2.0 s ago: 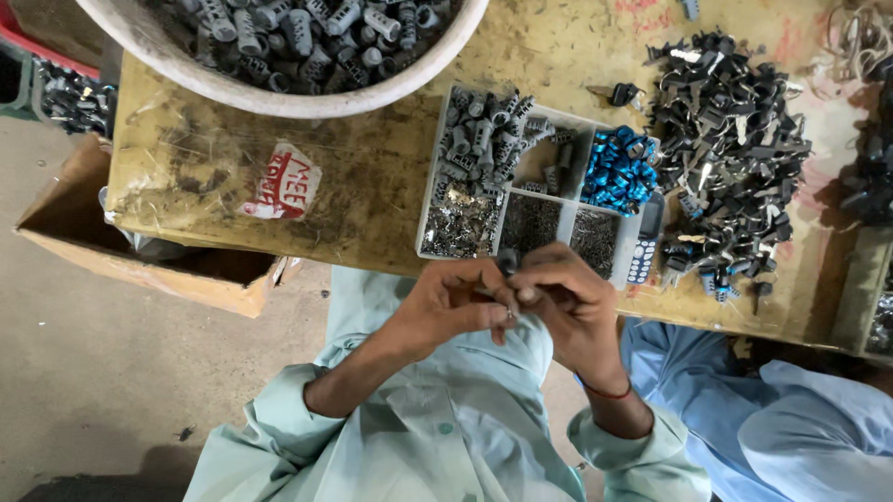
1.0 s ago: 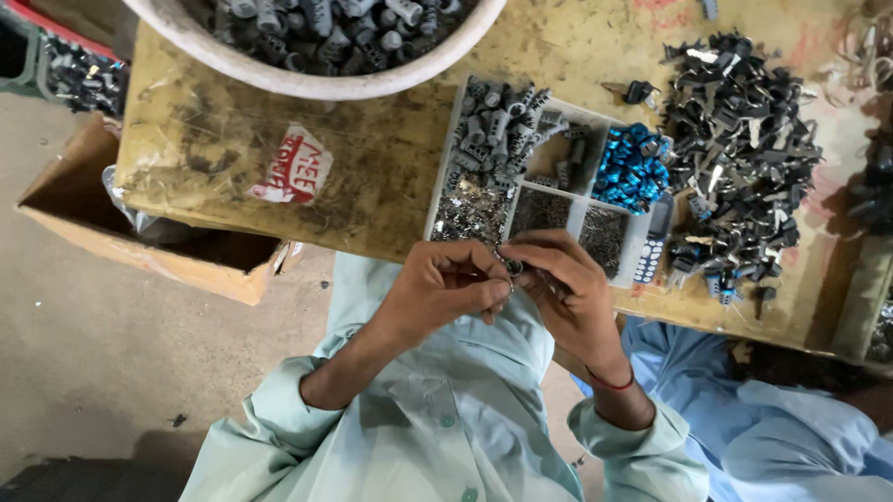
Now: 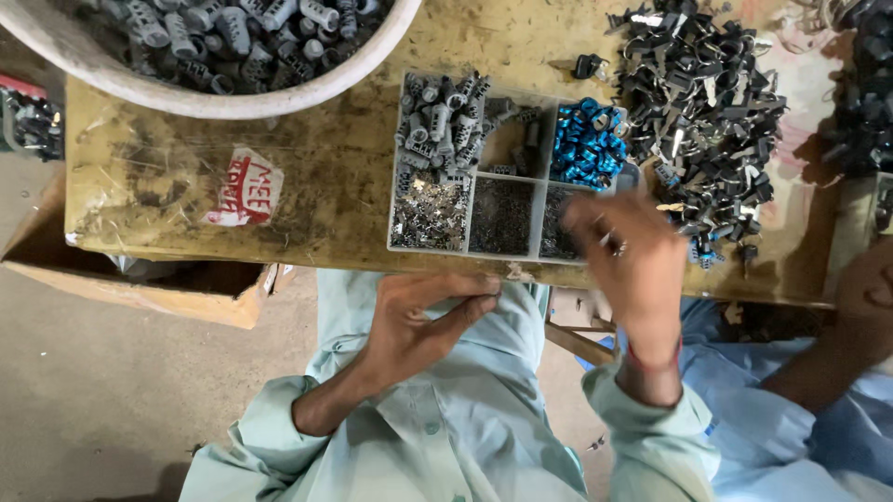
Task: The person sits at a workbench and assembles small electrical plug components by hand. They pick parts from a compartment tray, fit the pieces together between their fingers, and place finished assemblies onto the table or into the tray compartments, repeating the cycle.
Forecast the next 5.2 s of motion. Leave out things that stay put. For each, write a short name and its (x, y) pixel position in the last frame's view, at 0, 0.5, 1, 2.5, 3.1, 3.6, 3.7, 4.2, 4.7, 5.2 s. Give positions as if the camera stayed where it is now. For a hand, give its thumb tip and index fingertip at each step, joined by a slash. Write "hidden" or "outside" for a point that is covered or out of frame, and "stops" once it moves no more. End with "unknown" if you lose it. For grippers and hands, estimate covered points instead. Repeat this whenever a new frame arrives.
bunch of keys with blue-capped lock cylinders: (700, 248) (700, 248) (700, 248) (698, 228) (667, 218) (702, 241) (697, 263) (605, 304) (687, 302) (690, 233)
grey lock cylinder: hidden hidden hidden (504, 311) (509, 312) (521, 302) (524, 305) (516, 336) hidden hidden
blue metal cap: hidden (596, 173) (579, 219) (516, 314) (519, 316) (533, 306) (536, 308) (520, 337) hidden hidden
left hand: (486, 301)/(490, 286) (495, 297)/(494, 292) (487, 303)/(501, 288) (508, 324)/(520, 299) (512, 328)/(526, 303) (521, 317)/(537, 291) (524, 321)/(544, 292) (485, 352)/(524, 318) (507, 321)/(521, 261) (416, 241)/(417, 223)
right hand: (572, 226)/(572, 214) (594, 172)/(611, 163) (594, 222)/(586, 204) (696, 214)/(702, 202) (688, 196)/(704, 190) (773, 222)/(746, 230) (750, 267)/(725, 285) (560, 353)/(544, 310) (754, 261)/(782, 210) (480, 239)/(486, 225)

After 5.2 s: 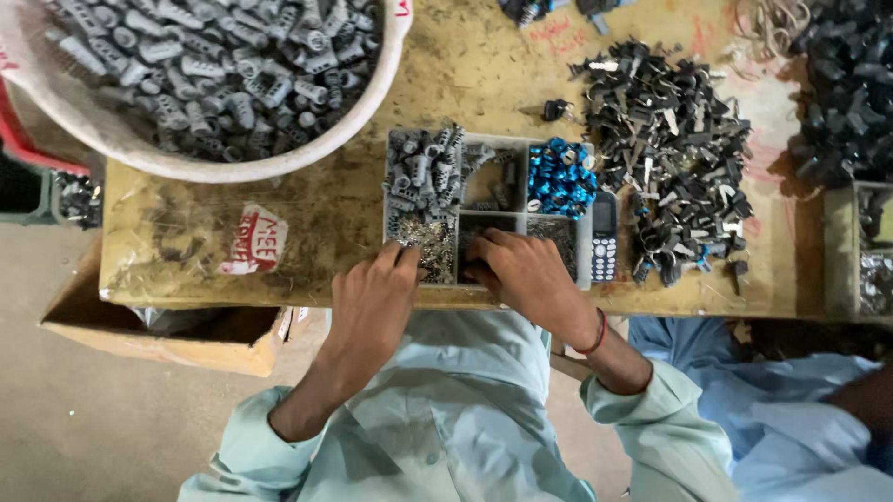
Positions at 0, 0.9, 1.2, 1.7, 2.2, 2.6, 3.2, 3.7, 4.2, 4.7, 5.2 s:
small metal shutter plate: hidden hidden (452, 270) (463, 273) (462, 271) (471, 272) (497, 286) (490, 289) (493, 290) (494, 281) (491, 272)
left hand: (411, 279)/(411, 263) (425, 275)/(427, 263) (445, 278)/(446, 266) (457, 277)/(457, 267) (458, 277)/(457, 267) (464, 278)/(467, 266) (481, 292)/(493, 278) (477, 292)/(485, 275) (483, 297)/(484, 284) (485, 285)/(488, 276) (482, 276)/(487, 272)
right hand: (471, 274)/(476, 261) (472, 270)/(477, 259) (470, 271)/(472, 254) (477, 275)/(474, 258) (476, 269)/(474, 257) (489, 280)/(492, 266) (500, 290)/(502, 290) (500, 292)/(498, 290) (503, 302)/(506, 289) (498, 288)/(499, 271) (509, 273)/(508, 263)

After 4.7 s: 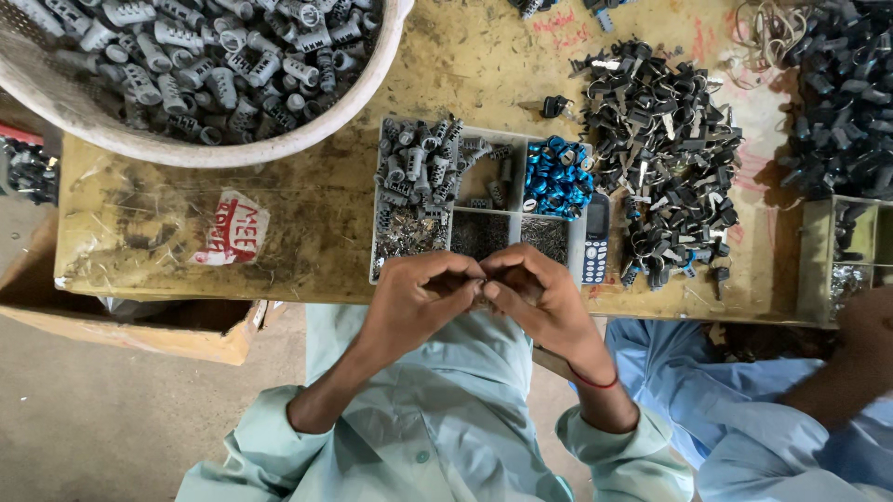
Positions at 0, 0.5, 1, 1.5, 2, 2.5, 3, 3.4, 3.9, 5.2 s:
small metal shutter plate: (484, 280) (482, 271) (483, 263) (488, 264) (485, 269) (481, 270) (479, 290) (482, 289) (484, 298) (452, 341)
left hand: (475, 285)/(479, 275) (472, 275)/(478, 271) (471, 270)/(473, 260) (475, 269)/(480, 256) (472, 271)/(478, 262) (470, 274)/(472, 248) (474, 294)/(475, 287) (475, 290)/(475, 283) (472, 301)/(478, 297) (443, 343)/(446, 339)
right hand: (489, 288)/(490, 270) (499, 272)/(499, 262) (502, 265)/(499, 263) (500, 267)/(493, 268) (493, 268)/(491, 267) (490, 274)/(494, 265) (525, 273)/(527, 262) (552, 262)/(557, 254) (491, 310)/(499, 300) (462, 279)/(441, 257)

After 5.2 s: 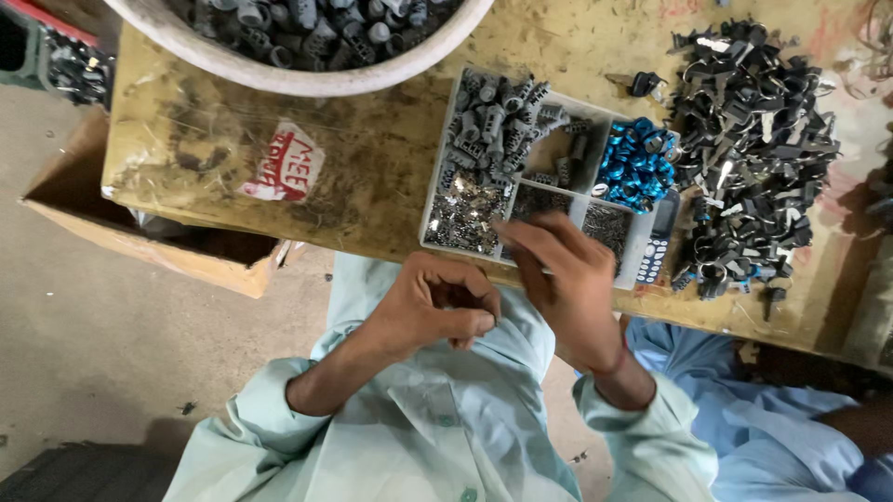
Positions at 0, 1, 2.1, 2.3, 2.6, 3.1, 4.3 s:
blue metal cap: hidden hidden hidden hidden (610, 192) (555, 287) (538, 311)
small metal shutter plate: (495, 319) (515, 291) hidden hidden hidden hidden hidden
left hand: (486, 320)/(490, 316) (509, 293)/(498, 294) (515, 307)/(530, 293) (520, 307)/(530, 291) (524, 303)/(528, 291) (506, 313)/(528, 295) (529, 321)/(541, 297)
right hand: (514, 256)/(500, 230) (535, 288)/(529, 267) (612, 190)/(620, 186) (608, 198)/(617, 194) (613, 195)/(622, 190) (554, 300)/(554, 279) (751, 274)/(777, 255)

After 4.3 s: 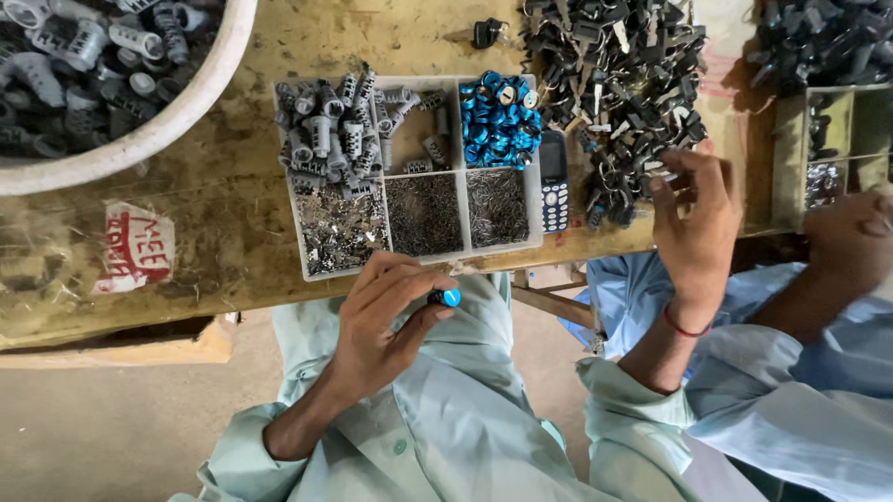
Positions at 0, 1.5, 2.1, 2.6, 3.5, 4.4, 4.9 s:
bunch of keys with blue-capped lock cylinders: (617, 195) (648, 210) (569, 269) (549, 271) (630, 192) stops
grey lock cylinder: (437, 297) (450, 300) (472, 323) (491, 325) hidden hidden hidden
blue metal cap: (451, 297) (465, 300) (476, 324) (495, 325) hidden hidden hidden
small metal shutter plate: hidden hidden hidden hidden hidden (361, 232) (422, 224)
left hand: (449, 309)/(446, 284) (462, 318)/(465, 287) (452, 341)/(471, 306) (488, 344)/(494, 309) (351, 255)/(346, 237) (355, 244)/(355, 225) (415, 234)/(417, 219)
right hand: (654, 183)/(670, 157) (729, 198)/(773, 192) (521, 326)/(500, 291) (510, 304)/(499, 265) (436, 232)/(440, 216) (429, 222)/(429, 209) (446, 221)/(445, 223)

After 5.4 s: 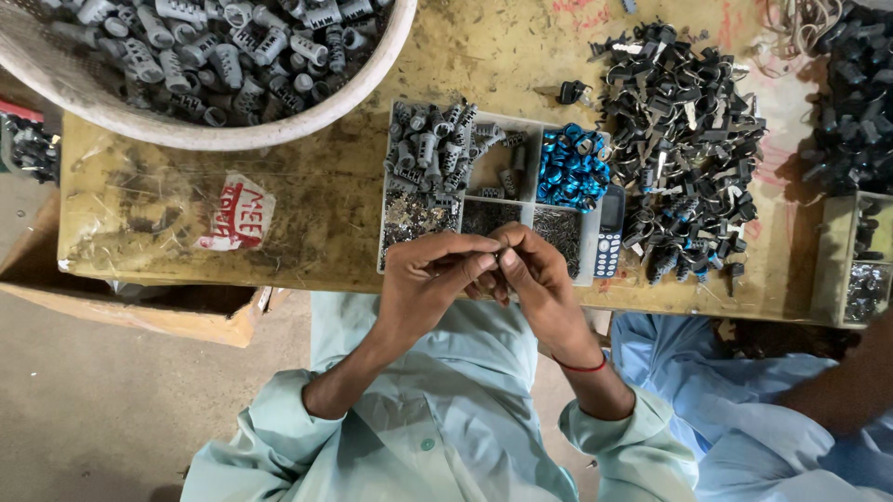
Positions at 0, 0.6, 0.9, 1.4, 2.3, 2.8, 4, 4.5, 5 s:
grey lock cylinder: hidden hidden hidden hidden hidden hidden (528, 240) (501, 254) (496, 286)
small metal shutter plate: (497, 255) (495, 276) (488, 264) (498, 268) (503, 283) (489, 284) (460, 273) (477, 281) (485, 291)
left hand: (484, 260)/(492, 248) (489, 279)/(492, 276) (482, 268)/(483, 261) (489, 271)/(494, 266) (490, 289)/(495, 283) (481, 294)/(480, 284) (451, 275)/(455, 275) (468, 285)/(471, 282) (479, 297)/(474, 295)
right hand: (506, 253)/(494, 257) (499, 271)/(500, 244) (550, 258)/(550, 242) (521, 279)/(527, 266) (506, 289)/(525, 279) (505, 288)/(504, 279) (507, 232)/(506, 208) (508, 268)/(499, 242) (513, 282)/(497, 267)

